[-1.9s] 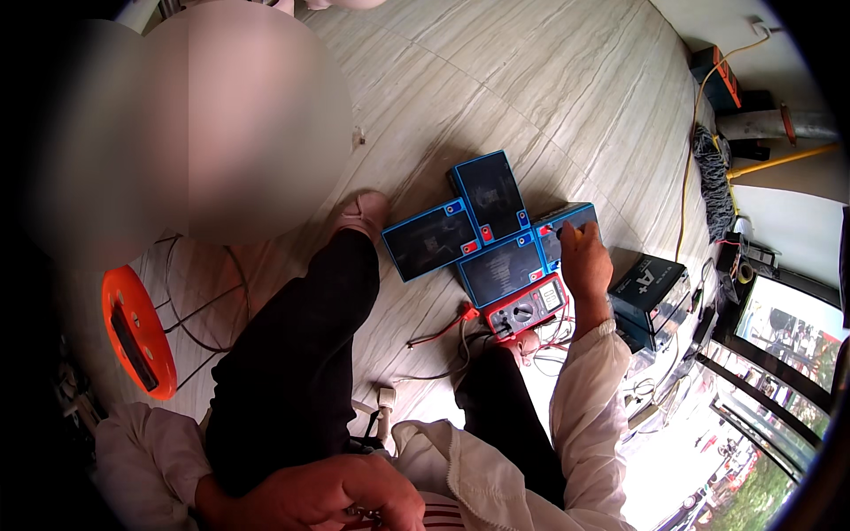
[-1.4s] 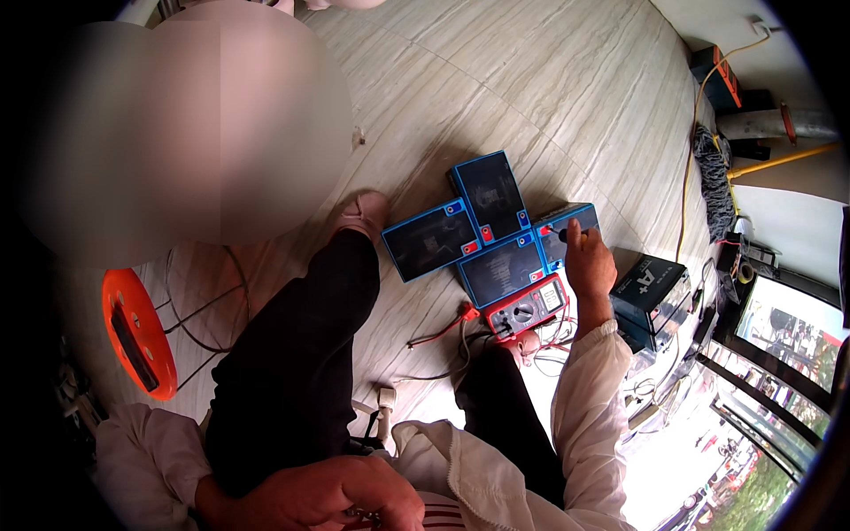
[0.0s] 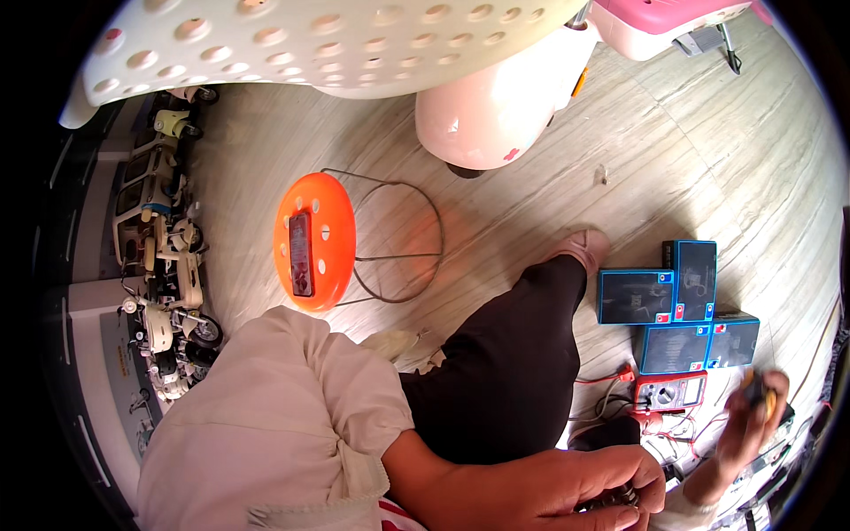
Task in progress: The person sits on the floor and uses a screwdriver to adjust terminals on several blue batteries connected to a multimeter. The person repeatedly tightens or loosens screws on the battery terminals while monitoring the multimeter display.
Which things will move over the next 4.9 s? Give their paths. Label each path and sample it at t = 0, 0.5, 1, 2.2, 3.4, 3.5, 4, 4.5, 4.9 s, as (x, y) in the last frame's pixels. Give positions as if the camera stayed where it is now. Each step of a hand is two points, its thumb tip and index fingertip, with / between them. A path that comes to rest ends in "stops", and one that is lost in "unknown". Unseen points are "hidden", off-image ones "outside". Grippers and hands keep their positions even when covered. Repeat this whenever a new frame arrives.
black and yellow screwdriver: (758, 394) outside outside (675, 523) (713, 410) (707, 408) (706, 393) (703, 382) (707, 382)
handful of small metal screws: (614, 498) (586, 495) (619, 474) (605, 477) (603, 481) (607, 480) (600, 481) stops
small metal terminal screw: hidden hidden (632, 494) (632, 500) (703, 388) (698, 386) (697, 375) (702, 367) (699, 366)
left hand: (636, 525)/(652, 511) (579, 521)/(616, 511) (624, 489)/(635, 481) (612, 495)/(623, 478) (590, 527)/(606, 475) (593, 525)/(609, 477) (590, 518)/(607, 479) stops
right hand: (760, 399)/(766, 375) outside/(712, 521) outside outside (712, 416)/(719, 407) (704, 412)/(711, 405) (700, 397)/(712, 391) (703, 390)/(710, 382) (703, 382)/(715, 389)

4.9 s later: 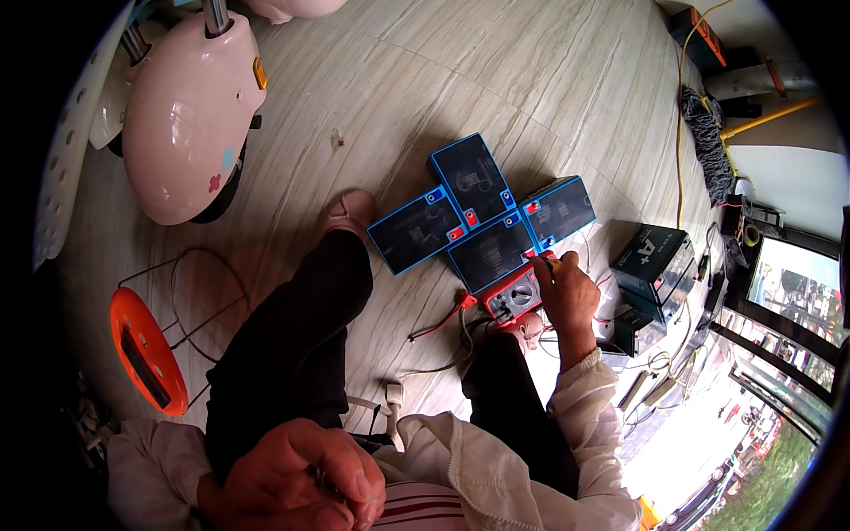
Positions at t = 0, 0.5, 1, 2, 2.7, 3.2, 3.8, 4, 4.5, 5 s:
left hand: (338, 517)/(341, 476) (351, 518)/(366, 484) (355, 520)/(370, 488) (359, 520)/(380, 492) (356, 519)/(370, 490) (357, 521)/(371, 494) (357, 523)/(380, 499) (358, 525)/(381, 501) stops

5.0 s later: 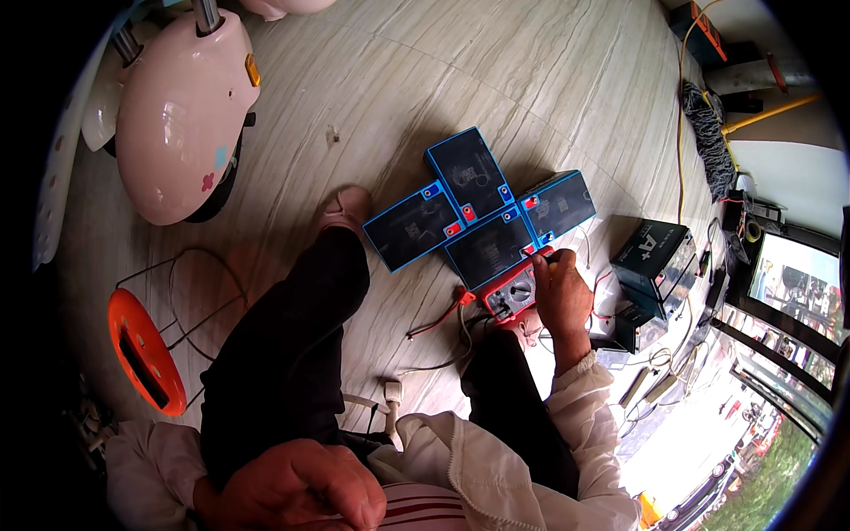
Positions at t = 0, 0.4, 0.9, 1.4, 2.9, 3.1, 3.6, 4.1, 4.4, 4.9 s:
black and yellow screwdriver: (546, 259) (547, 261) (539, 262) (523, 251) outside outside outside outside outside outside
left hand: outside/(368, 511) outside/(366, 509) outside/(365, 514) outside/(346, 520) outside unknown
right hand: (539, 266)/(559, 256) (538, 266)/(561, 254) (530, 267)/(548, 249) (523, 259)/(539, 253) outside outside outside outside outside outside

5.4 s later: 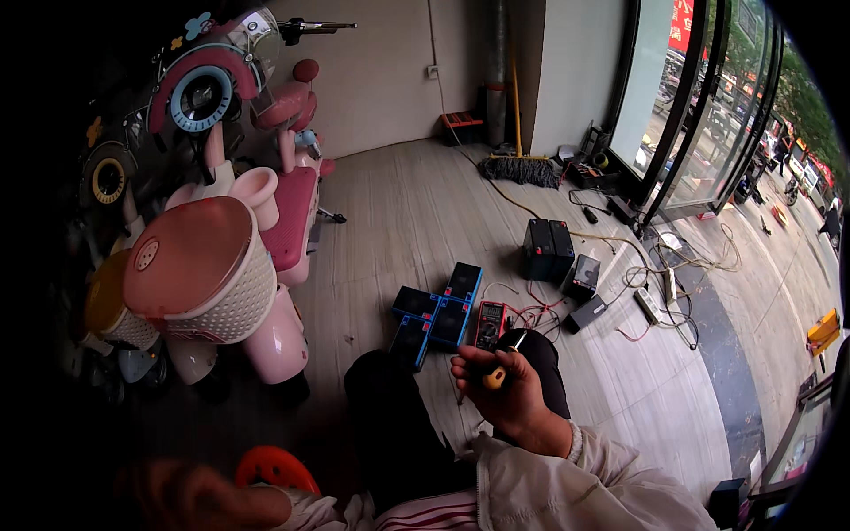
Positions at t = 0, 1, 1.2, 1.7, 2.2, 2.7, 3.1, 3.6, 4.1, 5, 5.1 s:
black and yellow screwdriver: (499, 372) (460, 277) (455, 293) (422, 287) (410, 288) (421, 282) (458, 292) (452, 303) (449, 306) hidden hidden
small metal terminal screw: hidden hidden hidden hidden (402, 306) (411, 290) (453, 286) (445, 300) (444, 306) hidden hidden
left hand: (166, 463)/(170, 455) (398, 302)/(408, 305) (388, 294)/(401, 292) (383, 300)/(396, 296) (383, 304)/(406, 304) (388, 297)/(411, 299) (389, 293)/(415, 300) (387, 300)/(406, 306) stops
right hand: (500, 355)/(467, 352) (464, 279)/(465, 273) (457, 294)/(456, 288) (419, 299)/(413, 283) (403, 299)/(388, 289) (413, 290)/(407, 281) (453, 299)/(454, 298) (449, 305)/(453, 305) stops

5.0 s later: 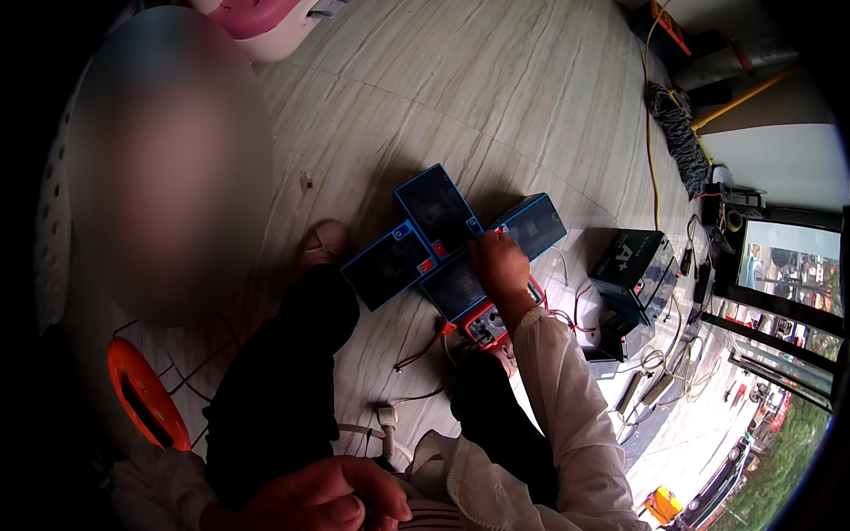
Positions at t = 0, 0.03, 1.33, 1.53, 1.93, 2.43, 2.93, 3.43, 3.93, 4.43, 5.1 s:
left hand: (354, 493)/(398, 506) (353, 496)/(398, 507) (345, 507)/(397, 509) (341, 506)/(394, 507) (356, 499)/(399, 504) (351, 501)/(395, 506) stops
right hand: (480, 245)/(491, 243) (481, 243)/(494, 240) (501, 266)/(493, 252) (504, 268)/(486, 249) (496, 248)/(505, 234) (488, 241)/(501, 231) (488, 249)/(503, 235) (489, 249)/(501, 238) (484, 253)/(501, 236) (490, 257)/(508, 242) (487, 250)/(498, 236)

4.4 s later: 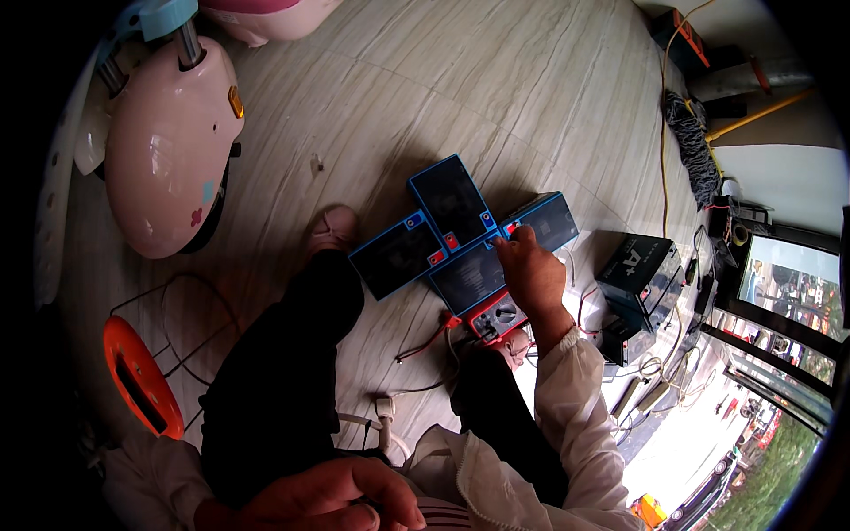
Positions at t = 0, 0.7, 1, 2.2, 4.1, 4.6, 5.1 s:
handful of small metal screws: hidden hidden hidden (362, 495) hidden (363, 501) (389, 511)
right hand: (501, 252)/(520, 238) (500, 245)/(511, 232) (499, 245)/(517, 228) (492, 250)/(519, 237) (498, 252)/(519, 239) (489, 250)/(517, 241) (503, 235)/(528, 243)

